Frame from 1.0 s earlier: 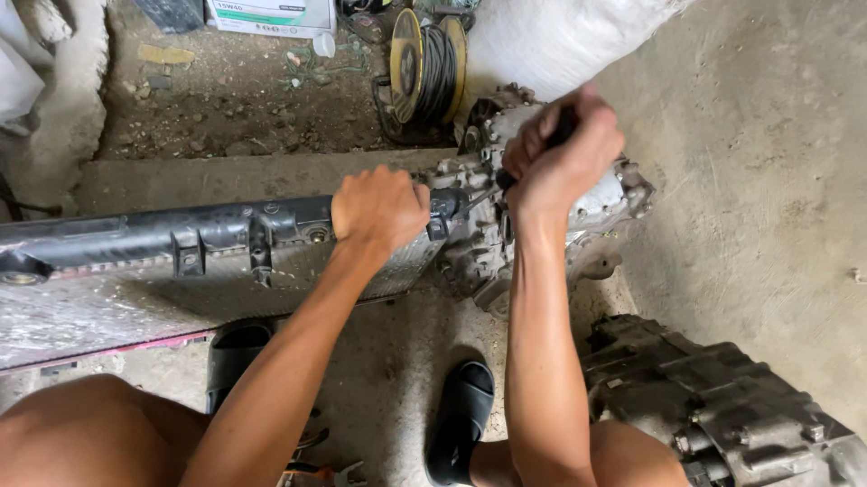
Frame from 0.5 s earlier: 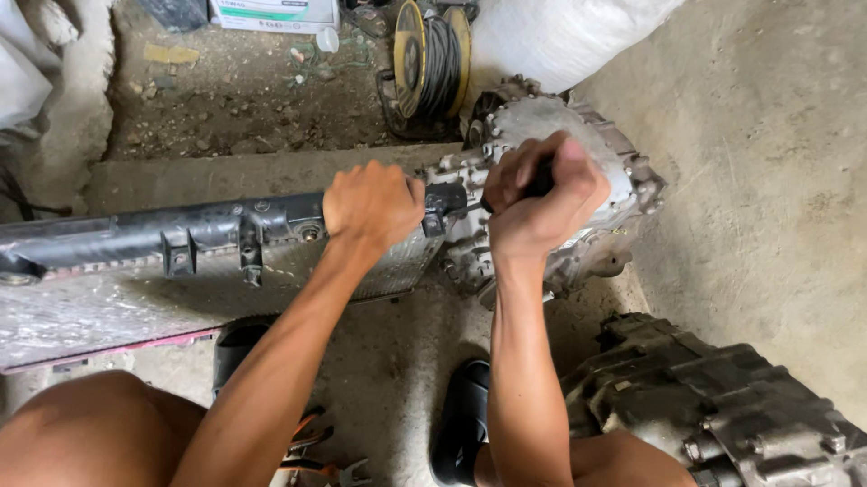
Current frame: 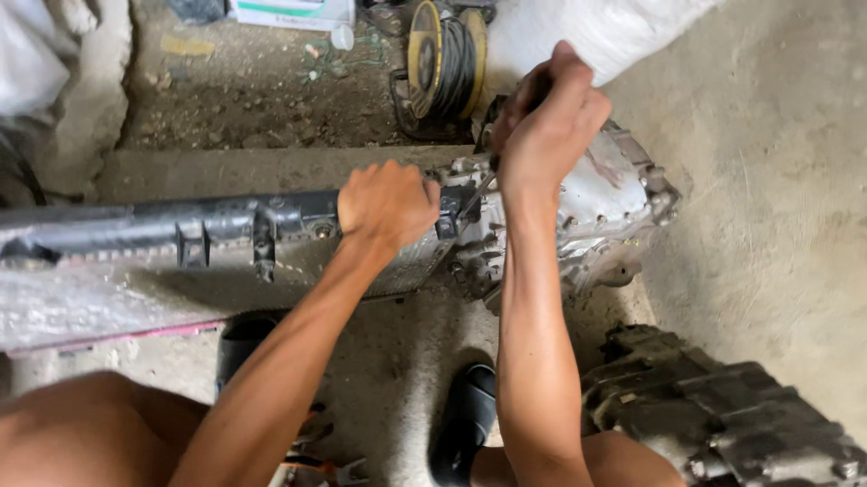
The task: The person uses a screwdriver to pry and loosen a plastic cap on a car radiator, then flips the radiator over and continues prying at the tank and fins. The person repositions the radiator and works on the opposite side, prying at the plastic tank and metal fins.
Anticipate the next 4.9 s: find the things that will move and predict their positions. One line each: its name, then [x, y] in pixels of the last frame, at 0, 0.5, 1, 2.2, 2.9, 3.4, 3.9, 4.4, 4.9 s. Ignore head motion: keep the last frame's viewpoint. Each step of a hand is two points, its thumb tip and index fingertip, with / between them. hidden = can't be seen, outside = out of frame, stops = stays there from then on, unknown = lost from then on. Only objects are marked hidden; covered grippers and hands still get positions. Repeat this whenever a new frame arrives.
screwdriver with black and red handle: [512, 135] [511, 135] [566, 180] [567, 191] [553, 170] [528, 158] [528, 141] [525, 147] [516, 131]
left hand: [429, 183]/[407, 198] [428, 185]/[406, 201] [424, 182]/[403, 199] [424, 181]/[402, 201] [428, 184]/[405, 199] [432, 197]/[409, 212] [429, 201]/[409, 216] [428, 194]/[408, 211] [434, 203]/[412, 215]
right hand: [578, 49]/[528, 114] [559, 41]/[524, 104] [643, 145]/[574, 175] [545, 150]/[541, 195] [557, 128]/[554, 154] [538, 84]/[531, 116] [530, 60]/[523, 95] [529, 74]/[521, 107] [520, 55]/[515, 87]

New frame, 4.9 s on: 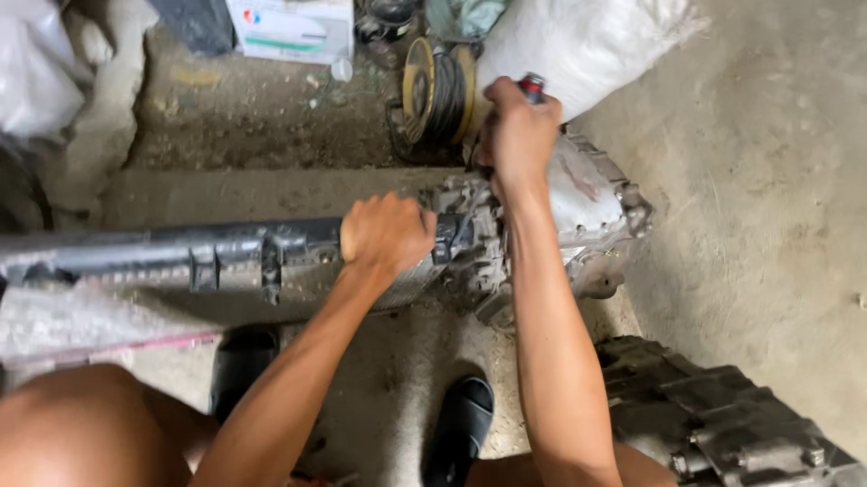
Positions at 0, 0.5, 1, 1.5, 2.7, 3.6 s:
screwdriver with black and red handle: [497, 146] [489, 146] [528, 187] [543, 192] [508, 153] [542, 178]
car radiator with black plastic tank: [233, 281] [234, 280] [237, 280] [240, 272] [237, 278] [251, 277]
right hand: [498, 81]/[495, 108] [488, 71]/[487, 99] [536, 140]/[526, 163] [554, 145]/[547, 162] [509, 91]/[505, 120] [545, 130]/[543, 155]

